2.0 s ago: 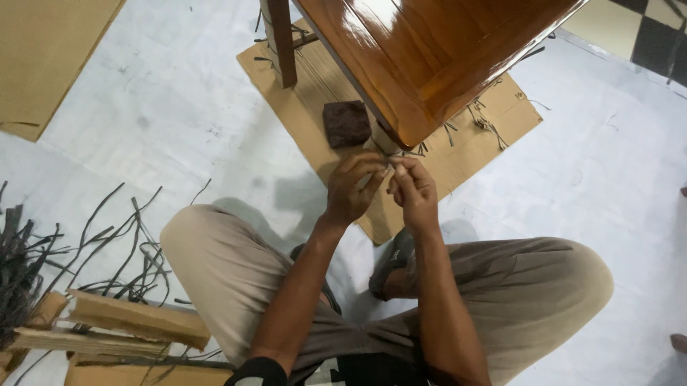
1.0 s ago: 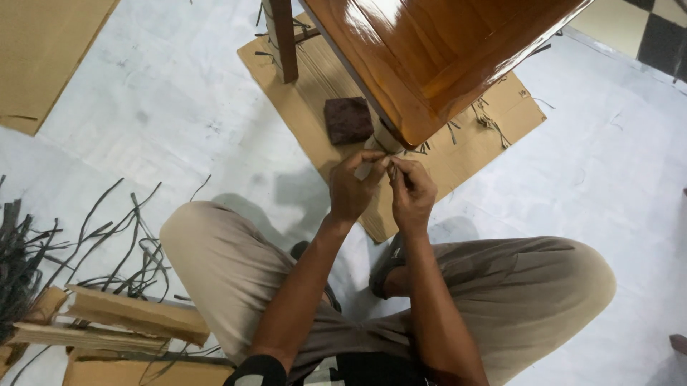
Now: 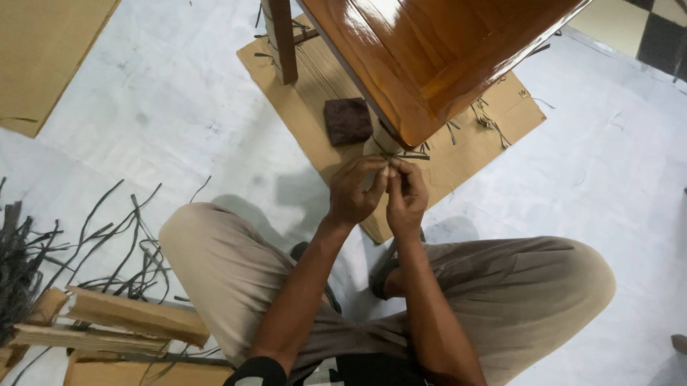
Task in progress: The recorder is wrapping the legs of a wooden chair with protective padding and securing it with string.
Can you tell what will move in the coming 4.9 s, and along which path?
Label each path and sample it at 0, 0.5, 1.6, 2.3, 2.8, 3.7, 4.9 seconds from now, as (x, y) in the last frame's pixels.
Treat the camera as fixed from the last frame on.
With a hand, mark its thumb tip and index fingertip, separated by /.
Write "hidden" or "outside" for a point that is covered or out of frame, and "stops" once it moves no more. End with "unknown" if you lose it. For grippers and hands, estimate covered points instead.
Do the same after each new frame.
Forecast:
left hand: (388, 167)/(389, 164) (381, 165)/(383, 158) (378, 152)/(381, 149) (385, 164)/(385, 154) (361, 183)/(359, 185) (315, 231)/(318, 230) (233, 303)/(227, 301)
right hand: (392, 170)/(391, 163) (390, 170)/(388, 166) (391, 171)/(392, 172) (386, 184)/(383, 183) (364, 212)/(361, 213) (313, 238)/(315, 240) (275, 289)/(274, 285)

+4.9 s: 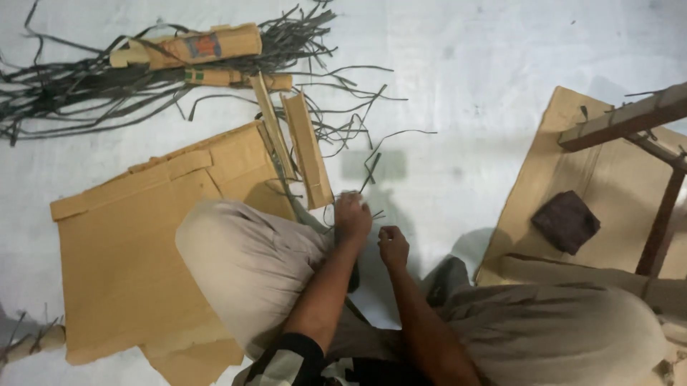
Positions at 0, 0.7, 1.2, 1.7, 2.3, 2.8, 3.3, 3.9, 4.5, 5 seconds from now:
black tie string: hidden hidden hidden hidden hidden (351, 126) (351, 126) (383, 162) (435, 178) (469, 214)
long black tie string: (331, 206) (327, 200) (382, 188) (409, 208) (452, 219) stops
folded cardboard strip: (307, 150) (307, 150) (307, 150) (307, 150) (307, 150) (298, 130) (303, 141) stops
left hand: (364, 206)/(362, 200) (350, 208)/(347, 202) (400, 193)/(395, 182) (426, 216)/(430, 210) (379, 201)/(377, 195) (342, 175)/(324, 164) (345, 166)/(341, 149) (390, 183)/(395, 183) (430, 197)/(431, 191) (467, 222)/(466, 218)
right hand: (383, 232)/(383, 231) (380, 231)/(379, 230) (392, 213)/(393, 212) (395, 216)/(394, 215) (401, 226)/(408, 224) (384, 228)/(396, 212) (370, 237)/(387, 212) (366, 238)/(388, 213) (412, 221)/(416, 215) (476, 215)/(472, 212)

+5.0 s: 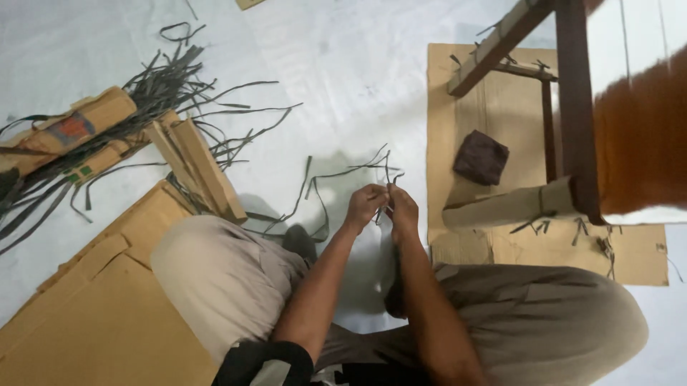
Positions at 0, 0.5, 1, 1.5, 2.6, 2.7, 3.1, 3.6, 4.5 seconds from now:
black tie string: (388, 188) (385, 195) (430, 200) (477, 228) (497, 227) (493, 228) (492, 224) (481, 219) (490, 210)
left hand: (389, 196)/(387, 191) (387, 193)/(383, 188) (432, 224)/(432, 219) (454, 228)/(455, 217) (498, 226)/(500, 199) (498, 220)/(499, 194) (488, 208)/(486, 194) (471, 198)/(474, 193) (485, 210)/(482, 208)
right hand: (393, 187)/(390, 184) (383, 210)/(387, 209) (441, 197)/(437, 193) (496, 241)/(496, 241) (489, 227)/(500, 209) (484, 229)/(497, 209) (485, 226)/(491, 208) (482, 221)/(494, 205) (514, 230)/(506, 231)

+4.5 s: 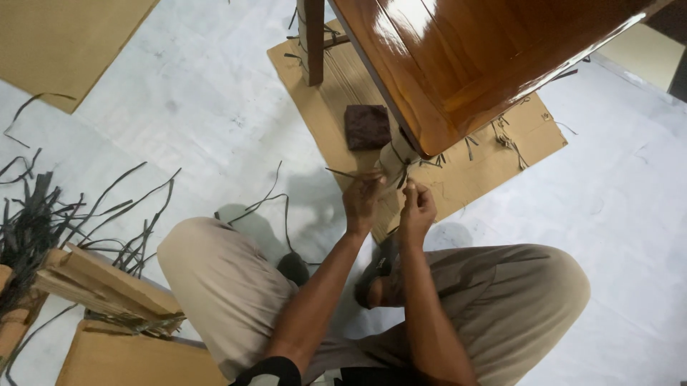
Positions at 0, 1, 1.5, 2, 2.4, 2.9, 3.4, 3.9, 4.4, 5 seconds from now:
black tie string: (384, 178) (385, 190) (384, 190) (385, 192) (387, 194) (397, 186) (394, 194) (395, 193) (394, 192) (386, 189)
left hand: (382, 177)/(381, 175) (390, 191)/(388, 193) (371, 194)/(374, 195) (375, 184)/(378, 188) (373, 180)/(374, 180) (378, 186)/(375, 183) (395, 190)/(392, 195) (395, 192)/(391, 193) (391, 192)/(392, 190) (382, 193)/(381, 195)
right hand: (414, 183)/(408, 188) (393, 186)/(392, 187) (391, 189)/(395, 190) (389, 189)/(391, 191) (396, 188)/(398, 192) (428, 180)/(427, 181) (395, 196)/(392, 198) (406, 202)/(401, 194) (392, 200)/(397, 192) (392, 195)/(390, 188)

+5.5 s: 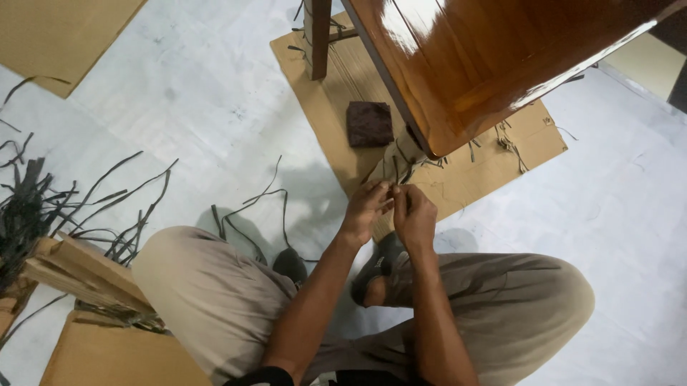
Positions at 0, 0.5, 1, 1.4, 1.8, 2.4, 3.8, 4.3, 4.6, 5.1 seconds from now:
left hand: (387, 184)/(390, 184) (389, 193)/(397, 184) (377, 180)/(376, 179) (371, 174)/(371, 175) (376, 188)/(375, 184) (397, 198)/(395, 194) (375, 175)/(386, 182) (396, 181)/(396, 185) (396, 183)/(398, 187) (395, 191)/(391, 182)
right hand: (398, 188)/(395, 196) (398, 192)/(395, 195) (407, 185)/(408, 185) (414, 183)/(414, 182) (420, 184)/(417, 187) (397, 198)/(395, 203) (398, 188)/(398, 186) (401, 187)/(404, 187) (402, 188)/(400, 184) (400, 191)/(394, 187)

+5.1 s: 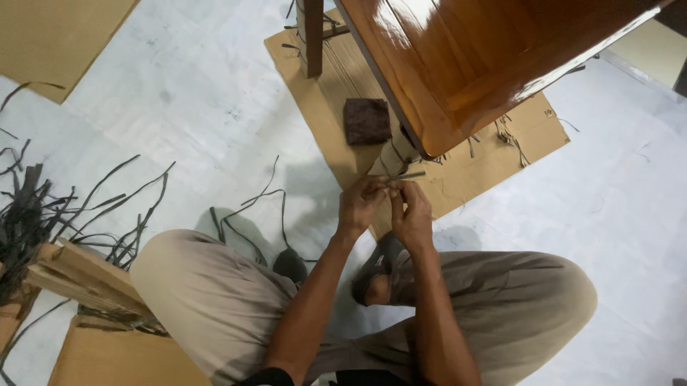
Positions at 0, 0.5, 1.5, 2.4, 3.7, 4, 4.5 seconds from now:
long black tie string: (283, 216) (283, 216) (283, 216) (283, 216) (386, 197) (428, 184) (437, 174)
left hand: (390, 190)/(386, 180) (380, 178)/(379, 178) (395, 177)/(382, 174) (334, 195)/(324, 187) (364, 213)/(372, 214) (374, 187)/(375, 184) (394, 185)/(390, 189)
right hand: (395, 190)/(389, 186) (395, 188)/(398, 183) (398, 194)/(397, 194) (356, 220)/(359, 223) (412, 198)/(408, 206) (446, 187)/(448, 187) (448, 183)/(451, 181)

